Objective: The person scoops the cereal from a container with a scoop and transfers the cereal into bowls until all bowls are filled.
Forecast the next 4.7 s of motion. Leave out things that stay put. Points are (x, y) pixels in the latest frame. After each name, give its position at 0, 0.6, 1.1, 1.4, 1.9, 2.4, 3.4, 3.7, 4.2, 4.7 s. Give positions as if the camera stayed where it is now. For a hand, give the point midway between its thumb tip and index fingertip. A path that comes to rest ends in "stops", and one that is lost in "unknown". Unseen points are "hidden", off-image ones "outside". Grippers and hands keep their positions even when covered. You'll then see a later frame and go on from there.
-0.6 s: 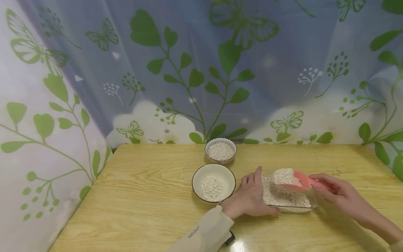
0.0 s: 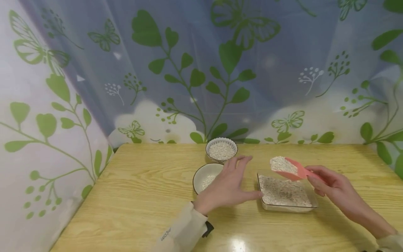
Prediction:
pink plastic scoop: (295, 170) (279, 162) (255, 163) (241, 167) (233, 168) (232, 166) (270, 166) (287, 179) (299, 190) (316, 186)
left hand: (254, 171) (215, 175) (210, 178) (211, 178) (211, 178) (212, 178) (224, 175) (236, 177) (261, 183) (272, 185)
right hand: (300, 171) (285, 163) (261, 162) (247, 165) (234, 165) (235, 163) (275, 164) (291, 174) (300, 185) (314, 181)

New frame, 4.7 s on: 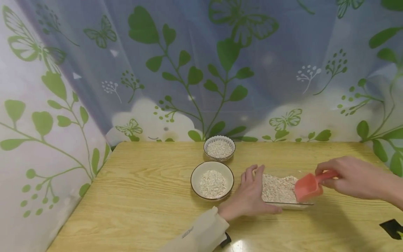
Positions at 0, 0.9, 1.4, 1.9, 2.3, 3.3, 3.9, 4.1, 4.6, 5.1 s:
pink plastic scoop: (312, 184) (297, 183) (285, 184) (288, 184) (296, 175) (292, 159) (263, 160) (253, 162) (228, 169) (226, 169)
left hand: (269, 183) (267, 183) (267, 183) (266, 183) (267, 183) (253, 170) (213, 172) (211, 173) stops
right hand: (311, 178) (298, 179) (285, 180) (288, 180) (303, 173) (298, 161) (271, 159) (259, 160) (233, 166) (230, 167)

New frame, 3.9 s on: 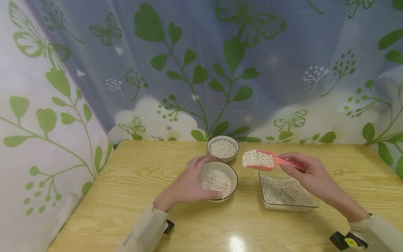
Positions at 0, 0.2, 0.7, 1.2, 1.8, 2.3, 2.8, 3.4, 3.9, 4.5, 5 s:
pink plastic scoop: (268, 161) (257, 162) (232, 169) (230, 170) (237, 170) (242, 166) (263, 166) (293, 171) (306, 178) (308, 177) (304, 179)
left hand: (217, 172) (214, 174) (212, 176) (212, 175) (212, 176) (212, 176) (216, 169) (243, 169) (272, 182) stops
right hand: (276, 160) (263, 161) (237, 166) (234, 168) (241, 167) (246, 164) (268, 164) (297, 168) (306, 175) (306, 175) (301, 176)

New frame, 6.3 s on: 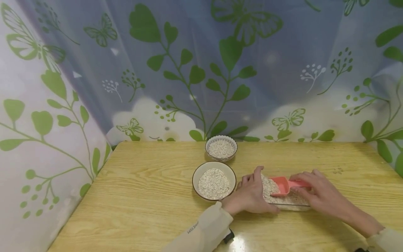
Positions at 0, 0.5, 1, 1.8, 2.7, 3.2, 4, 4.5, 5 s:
pink plastic scoop: (285, 185) (289, 185) (302, 175) (294, 164) (257, 164) (236, 169) (234, 167) (240, 165) (275, 165)
left hand: (269, 183) (268, 184) (268, 183) (261, 170) (218, 173) (215, 175) (215, 176) (216, 174) (241, 173)
right hand: (286, 183) (290, 181) (306, 175) (299, 166) (263, 164) (240, 166) (236, 162) (244, 162) (279, 162)

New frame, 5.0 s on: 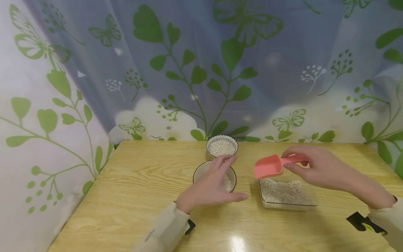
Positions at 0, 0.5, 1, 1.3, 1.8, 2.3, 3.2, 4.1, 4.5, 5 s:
pink plastic scoop: (275, 165) (304, 178) (310, 185) (308, 188) (302, 192) (285, 187) (307, 173) (297, 159) (278, 157) (255, 157)
left hand: (241, 172) (268, 182) (272, 182) (269, 183) (270, 183) (270, 184) (271, 182) (230, 163) (215, 169) (213, 174)
right hand: (279, 162) (304, 174) (307, 177) (303, 180) (302, 188) (287, 185) (312, 175) (304, 164) (286, 159) (262, 156)

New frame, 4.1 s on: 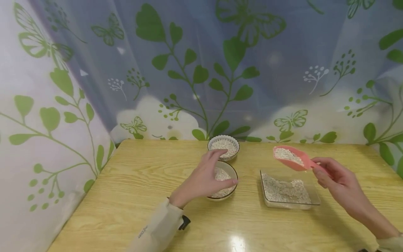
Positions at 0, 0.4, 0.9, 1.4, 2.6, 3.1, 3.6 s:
pink plastic scoop: (298, 160) (279, 158) (257, 157) (238, 165) (231, 159) (242, 166) (274, 169)
left hand: (231, 163) (216, 169) (214, 174) stops
right hand: (306, 164) (288, 159) (263, 157) (243, 161) (236, 157) (249, 166) (281, 168)

